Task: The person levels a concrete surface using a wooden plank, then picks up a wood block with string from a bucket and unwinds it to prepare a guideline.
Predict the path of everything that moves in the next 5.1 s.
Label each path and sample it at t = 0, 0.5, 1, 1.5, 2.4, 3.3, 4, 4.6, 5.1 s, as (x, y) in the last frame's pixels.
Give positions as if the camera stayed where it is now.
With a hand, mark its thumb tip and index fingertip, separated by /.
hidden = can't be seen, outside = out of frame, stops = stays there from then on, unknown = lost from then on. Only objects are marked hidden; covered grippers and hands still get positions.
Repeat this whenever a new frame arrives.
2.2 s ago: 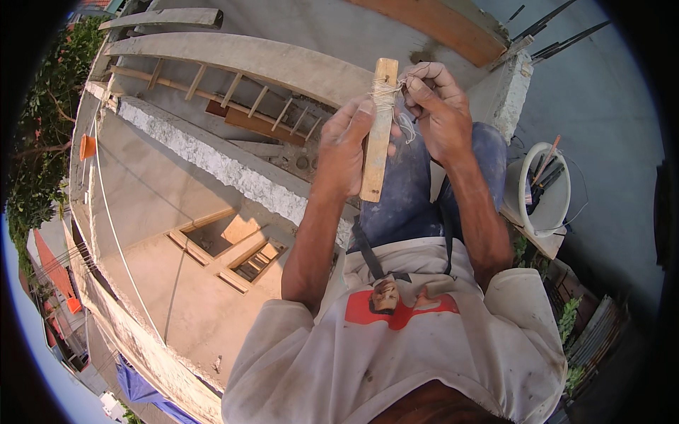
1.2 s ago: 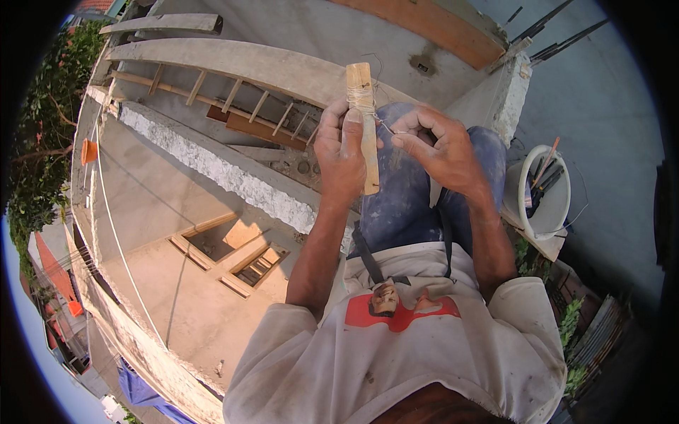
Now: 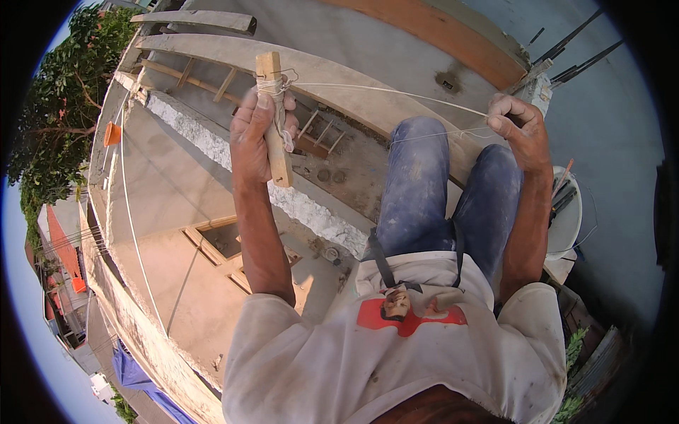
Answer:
small wooden block: (275, 119) (287, 104) (371, 114) (423, 118) (412, 125) (404, 131) (399, 144) (370, 132) (375, 119)
white string: (278, 87) (285, 76) (376, 95) (435, 96) (418, 113) (408, 127) (413, 148) (396, 110) (391, 104)
left hand: (262, 95)/(279, 79) (281, 82)/(292, 71) (377, 92)/(390, 81) (439, 102)/(440, 87) (406, 104)/(431, 95) (392, 119)/(419, 101) (400, 158)/(400, 131) (384, 110)/(391, 107) (386, 103)/(384, 102)
right hand: (489, 122)/(492, 124) (596, 172)/(595, 178) (593, 215)/(598, 208) (455, 131)/(462, 105) (453, 126)/(444, 121) (446, 124)/(438, 125) (456, 139)/(445, 135) (459, 173)/(456, 171) (447, 164)/(447, 157)

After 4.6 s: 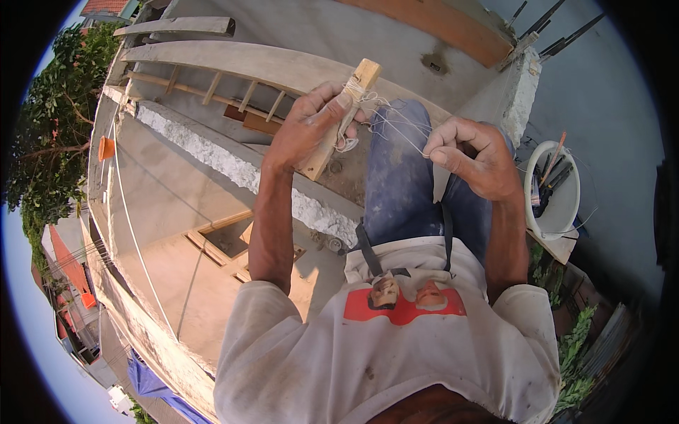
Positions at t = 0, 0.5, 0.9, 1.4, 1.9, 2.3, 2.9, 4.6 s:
small wooden block: (341, 120) (346, 107) (312, 108) (244, 109) (199, 114) (187, 111) (330, 80) (479, 119)
white string: (363, 95) (357, 89) (318, 77) (240, 83) (190, 97) (179, 99) (327, 49) (516, 90)
left hand: (351, 96)/(362, 92) (354, 88)/(355, 88) (304, 79)/(325, 75) (226, 81)/(247, 74) (181, 97)/(194, 93) (172, 92)/(191, 81) (313, 58)/(336, 45) (238, 122)/(244, 136)
right hand: (434, 155)/(432, 152) (418, 146)/(419, 139) (425, 171)/(426, 165) (536, 151)/(541, 127) (617, 230)/(630, 221) (611, 271)/(629, 259) (455, 105)/(448, 46) (543, 67)/(525, 60)

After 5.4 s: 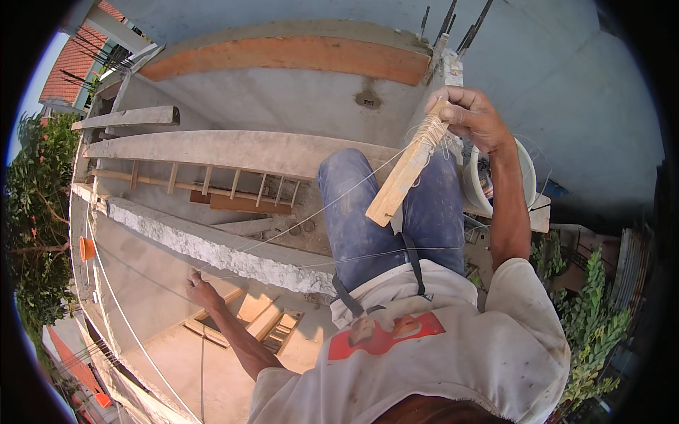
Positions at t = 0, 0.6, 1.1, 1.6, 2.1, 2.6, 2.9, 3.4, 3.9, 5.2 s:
small wooden block: (407, 165) (392, 160) (395, 143) (397, 113) (389, 98) (398, 138) (414, 139) (392, 92) (402, 195) (355, 174)
white string: (430, 131) (411, 116) (409, 121) (410, 110) (413, 100) (416, 128) (437, 108) (423, 100) (407, 145) (378, 165)
left hand: (189, 270)/(199, 275) (245, 262)/(232, 249) (323, 175)/(332, 191) (254, 188)/(263, 198) (212, 212)/(220, 220) (205, 237)/(216, 246) (209, 251)/(217, 259) (219, 274)/(227, 284) (281, 227)/(276, 210) (292, 197)/(306, 199)
right hand: (446, 101)/(431, 98) (427, 81)/(407, 91) (420, 88)/(408, 87) (428, 106)/(423, 99) (442, 98)/(435, 91) (430, 107)/(426, 102) (454, 94)/(431, 97) (448, 91)/(428, 91) (411, 110)/(393, 117) (396, 129)/(389, 147)

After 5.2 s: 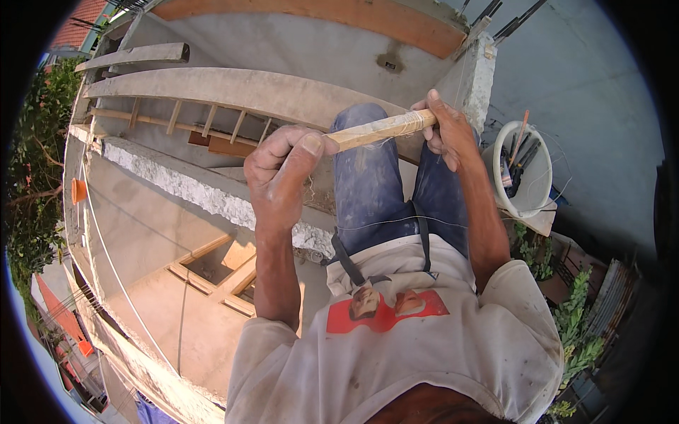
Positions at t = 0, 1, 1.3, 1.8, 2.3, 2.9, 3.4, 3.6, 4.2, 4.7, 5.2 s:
small wooden block: (380, 130) (417, 75) (415, 158) (447, 106) (454, 76) (405, 76) (336, 89) (368, 63) (537, 171) (513, 185) (512, 187)
white string: (401, 127) (376, 124) (338, 135) (307, 141) (296, 143) (274, 184) (260, 168) (266, 166) (366, 99) (365, 123) (344, 125)
left hand: (310, 141)/(326, 147) (229, 163)/(242, 166) (199, 165)/(206, 166) (176, 194)/(183, 193) (176, 203)/(183, 202) (181, 182)/(195, 177) (192, 188)/(207, 172) (197, 182)/(211, 166) (232, 143)/(246, 132) (270, 149)/(282, 143) (290, 176)/(301, 173)
right hand: (428, 94)/(416, 111) (451, 102)/(434, 112) (447, 104)/(444, 119) (478, 90)/(473, 101) (494, 71)/(486, 84) (445, 72)/(437, 84) (368, 83)/(373, 80) (407, 67)/(407, 68) (565, 186)/(563, 189) (527, 207)/(533, 198) (389, 125)/(389, 116)

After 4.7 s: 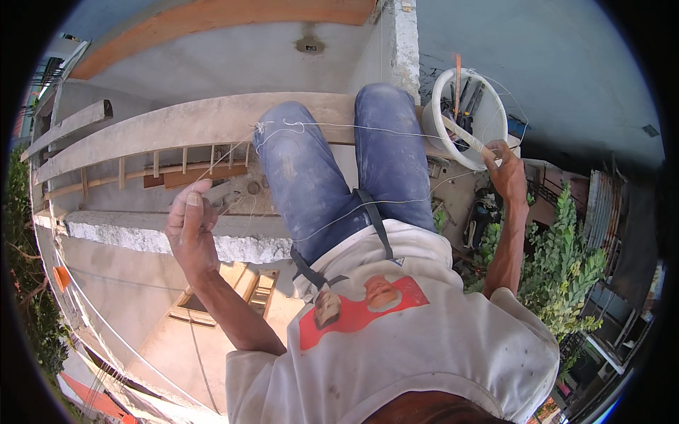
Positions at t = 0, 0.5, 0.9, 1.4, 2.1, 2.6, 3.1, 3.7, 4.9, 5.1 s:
white string: (281, 127) (260, 138) (270, 140) (276, 154) (257, 137) (257, 132) (249, 116) (255, 107) (250, 106) (262, 97)
left hand: (192, 193)/(204, 181) (222, 211)/(232, 203) (255, 230)/(253, 219) (249, 156)/(244, 146) (225, 154)/(222, 148) (231, 144)/(223, 140) (232, 140)/(221, 138) (229, 129)/(220, 127) (213, 127)/(206, 124) (227, 123)/(219, 118)
right hand: (489, 156)/(493, 145) (309, 119)/(308, 108) (284, 119)/(287, 114) (286, 133)/(282, 129) (291, 123)/(287, 117) (296, 129)/(293, 124) (299, 145)/(297, 118) (281, 157)/(277, 148) (342, 119)/(342, 100) (313, 86)/(313, 76)

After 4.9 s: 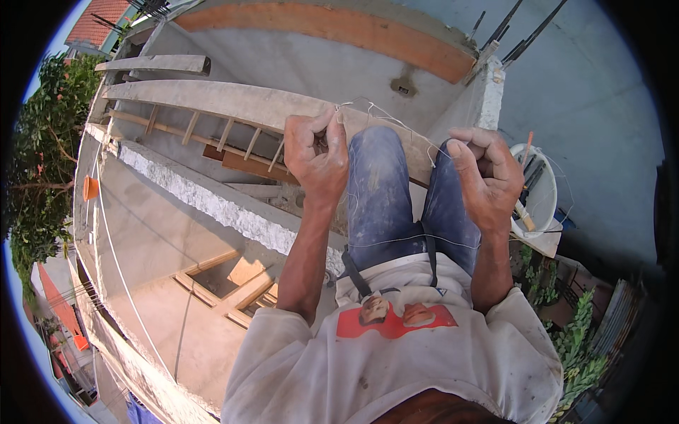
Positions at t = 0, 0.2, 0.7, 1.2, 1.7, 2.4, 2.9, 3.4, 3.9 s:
white string: (380, 112) (387, 111) (396, 110) (353, 120) (398, 127) (395, 128) (371, 143) (364, 158) (347, 146)
left hand: (338, 116)/(335, 112) (351, 118)/(348, 111) (339, 116)/(336, 112) (325, 117)/(323, 112) (384, 140)/(389, 129) (324, 123)/(326, 124) (353, 127)/(363, 129) (347, 133)/(354, 137) (323, 131)/(331, 132)
right hand: (446, 148)/(449, 134) (430, 118)/(429, 110) (513, 173)/(503, 171) (537, 145)/(537, 141) (414, 122)/(415, 139) (434, 121)/(429, 137) (392, 150)/(390, 146) (383, 158)/(371, 145) (366, 175)/(356, 158)

